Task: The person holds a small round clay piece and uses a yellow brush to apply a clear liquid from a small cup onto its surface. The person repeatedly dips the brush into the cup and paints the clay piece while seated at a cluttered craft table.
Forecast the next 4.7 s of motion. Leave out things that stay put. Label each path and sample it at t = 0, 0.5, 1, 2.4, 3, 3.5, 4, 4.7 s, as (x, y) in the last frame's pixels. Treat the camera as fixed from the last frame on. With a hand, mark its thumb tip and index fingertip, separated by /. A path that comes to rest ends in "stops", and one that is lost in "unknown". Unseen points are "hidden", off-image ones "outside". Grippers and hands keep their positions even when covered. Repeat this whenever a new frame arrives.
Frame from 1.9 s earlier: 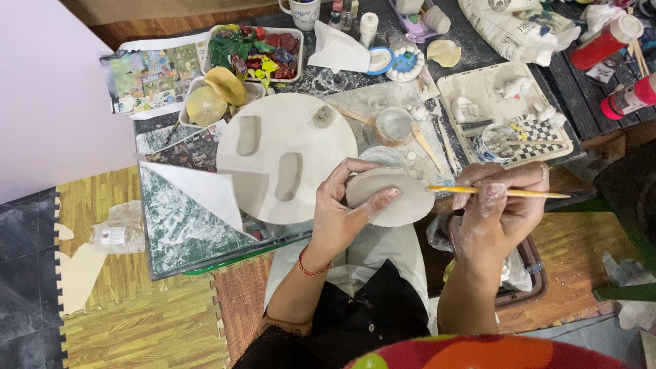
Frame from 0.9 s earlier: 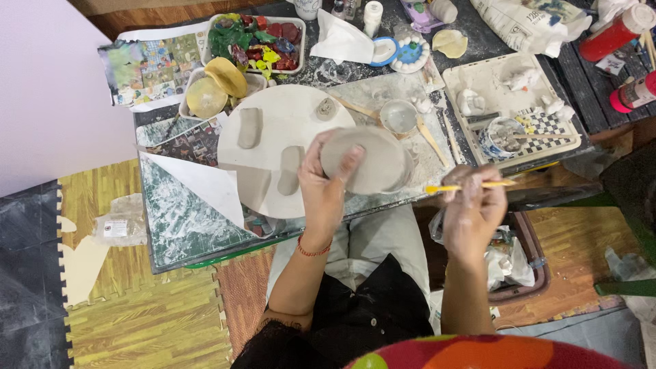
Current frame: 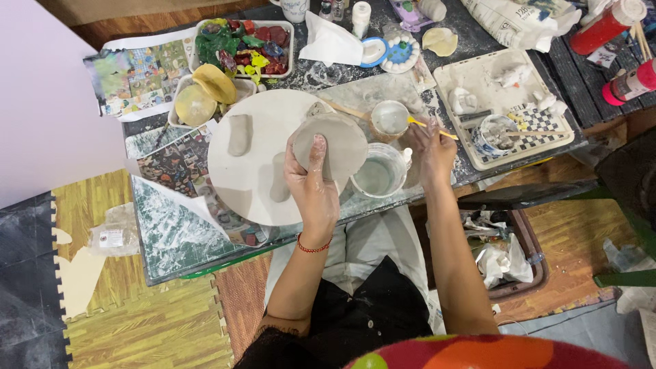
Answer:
round gray clay disc: (329, 146) (330, 147) (334, 147) (376, 172) (388, 179) (401, 181) (354, 190) (392, 204)
yellow brush: (433, 128) (430, 131) (433, 134) (490, 216) (464, 194) (449, 238) (449, 240) (413, 238)
left hand: (318, 141)/(311, 126) (320, 142)/(312, 126) (323, 143)/(316, 128) (379, 179)/(360, 153) (392, 188)/(359, 160) (329, 141)/(403, 119) (295, 163)/(352, 105) (330, 216)/(367, 133)
right hand: (434, 122)/(421, 121) (432, 124)/(419, 125) (435, 124)/(423, 126) (498, 213)/(491, 208) (441, 181)/(445, 172) (407, 201)/(422, 198) (415, 230)/(427, 198) (384, 222)/(406, 189)

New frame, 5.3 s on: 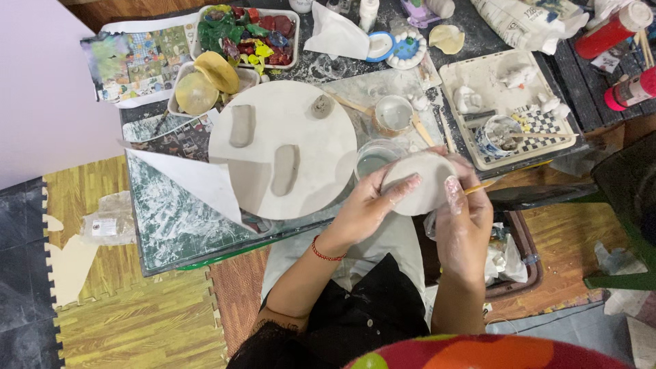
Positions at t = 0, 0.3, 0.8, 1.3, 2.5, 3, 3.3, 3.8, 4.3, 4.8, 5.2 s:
round gray clay disc: (419, 183) (385, 168) (348, 153) (372, 169) (396, 205) (393, 193) (397, 193) (390, 190) (376, 188) stops
yellow brush: (479, 187) (483, 197) (416, 166) hidden (464, 221) (462, 212) (424, 208) (425, 217) (409, 213) (419, 213) (397, 207)
left hand: (417, 182)/(427, 163) (381, 169)/(385, 153) (349, 148)/(353, 119) (380, 175)/(377, 132) (405, 219)/(405, 188) (400, 204)/(395, 176) (401, 203)/(395, 174) (394, 199)/(389, 171) (380, 195)/(375, 170) (376, 194)/(370, 168) (376, 192)/(371, 164)
right hand: (453, 187)/(444, 173) (508, 187)/(471, 177) (412, 168)/(419, 163) (414, 173)/(413, 156) (471, 228)/(487, 220) (460, 222)/(485, 217) (424, 216)/(437, 213) (423, 222)/(438, 218) (410, 222)/(420, 220) (415, 225)/(427, 215) (398, 218)/(413, 216)

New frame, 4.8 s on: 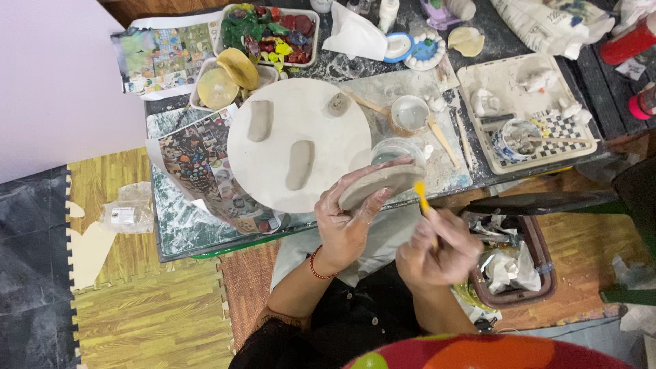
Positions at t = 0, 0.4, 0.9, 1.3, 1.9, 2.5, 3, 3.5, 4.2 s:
round gray clay disc: (381, 188) (382, 186) (381, 185) (368, 182) (371, 181) (367, 173) (361, 163) (368, 166) (368, 173)
yellow brush: (427, 213) (406, 207) (414, 204) (418, 201) (417, 194) (447, 196) (451, 197) (456, 198) (433, 202)
left hand: (385, 194)/(380, 169) (386, 192)/(380, 165) (385, 193)/(377, 166) (371, 185)/(362, 160) (374, 183)/(366, 159) (371, 175)/(365, 156) (364, 162)/(356, 139) (365, 169)/(358, 148) (369, 171)/(353, 155)
right hand: (424, 225)/(436, 215) (407, 218)/(422, 216) (414, 214)/(430, 207) (418, 204)/(427, 204) (416, 197)/(427, 200) (450, 197)/(454, 202) (392, 172)/(407, 167) (458, 207)/(469, 204) (436, 204)/(445, 204)

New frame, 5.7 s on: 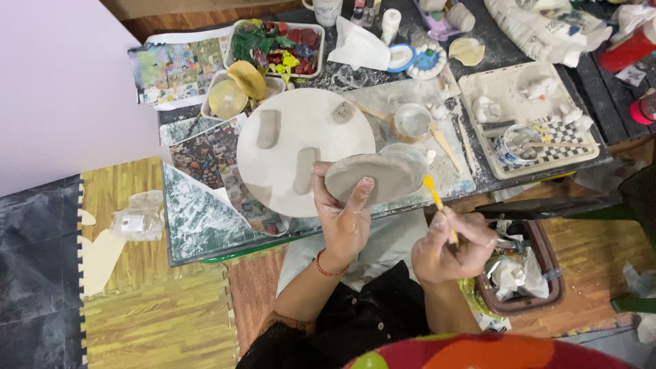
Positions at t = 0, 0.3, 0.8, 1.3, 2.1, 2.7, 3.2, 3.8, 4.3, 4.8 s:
round gray clay disc: (370, 179) (355, 178) (360, 180) (355, 170) (351, 173) (368, 183) (413, 189) (411, 189) (411, 185) (405, 182)
yellow brush: (442, 209) (429, 213) (416, 202) (415, 204) (404, 191) (464, 203) (529, 197) (460, 219) (430, 202) (428, 207)
left hand: (368, 183)/(343, 171) (353, 181)/(328, 169) (358, 182)/(334, 169) (354, 174)/(328, 164) (350, 177)/(325, 168) (367, 189)/(346, 172) (408, 201)/(406, 184) (410, 202)/(408, 176) (408, 198)/(408, 177) (403, 195)/(398, 171)
right hand: (443, 220)/(454, 219) (431, 219)/(444, 220) (416, 211)/(426, 210) (415, 211)/(426, 213) (403, 200)/(411, 201) (469, 205)/(437, 204) (443, 186)/(484, 203) (465, 223)/(468, 216) (424, 195)/(431, 197) (429, 206)/(436, 204)

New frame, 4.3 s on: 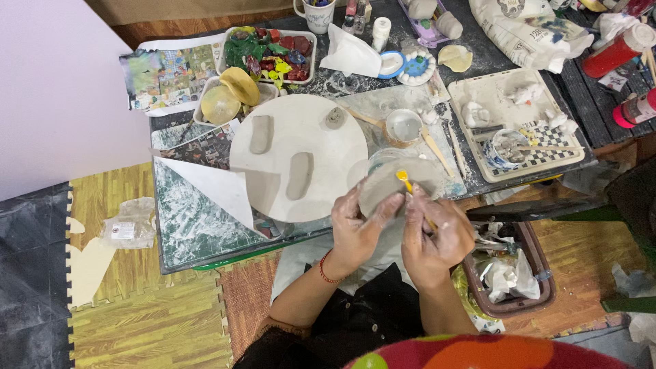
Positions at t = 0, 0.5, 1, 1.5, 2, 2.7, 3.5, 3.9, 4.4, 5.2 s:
round gray clay disc: (401, 187) (395, 184) (392, 184) (384, 178) (377, 177) (371, 174) (375, 188) (372, 187) (368, 183) (363, 181)
yellow brush: (419, 203) (417, 207) (417, 199) (408, 196) (416, 197) (426, 201) (438, 204) (420, 207) (410, 191) (408, 200)
left hand: (398, 199)/(397, 179) (393, 196)/(388, 172) (391, 197)/(385, 169) (384, 188)/(377, 163) (380, 188)/(371, 162) (369, 177)/(367, 157) (383, 194)/(377, 167) (378, 190)/(370, 166) (372, 187)/(363, 162) (364, 181)/(356, 159)
right hand: (413, 196)/(420, 197) (418, 206)/(424, 205) (413, 196)/(422, 195) (404, 193)/(414, 192) (411, 194)/(423, 192) (406, 185)/(418, 183) (438, 200)/(446, 197) (418, 201)/(428, 200) (406, 188)/(415, 188) (406, 200)/(415, 199)

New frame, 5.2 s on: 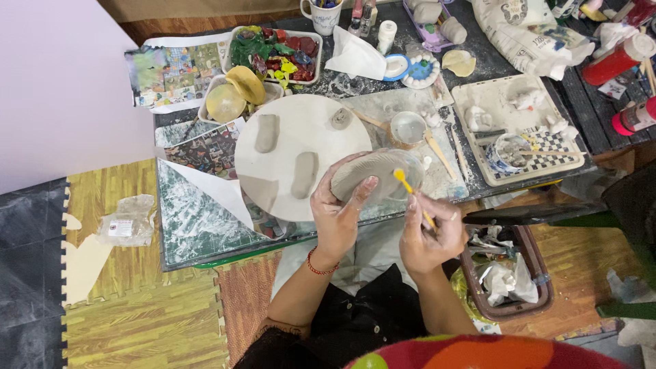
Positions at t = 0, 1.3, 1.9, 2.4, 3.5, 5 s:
round gray clay disc: (372, 180) (372, 180) (362, 175) (350, 172) (360, 175) (389, 188)
yellow brush: (416, 200) (421, 194) (410, 205) (431, 201) (437, 211) (429, 208)
left hand: (374, 181)/(365, 158) (369, 181)/(359, 157) (357, 178)/(345, 155) (345, 177)/(332, 153) (355, 177)/(343, 153) (387, 196)/(381, 161)
right hand: (414, 200)/(423, 199) (419, 197)/(428, 195) (410, 207)/(417, 204) (429, 201)/(435, 197) (431, 217)/(438, 207) (430, 212)/(447, 207)

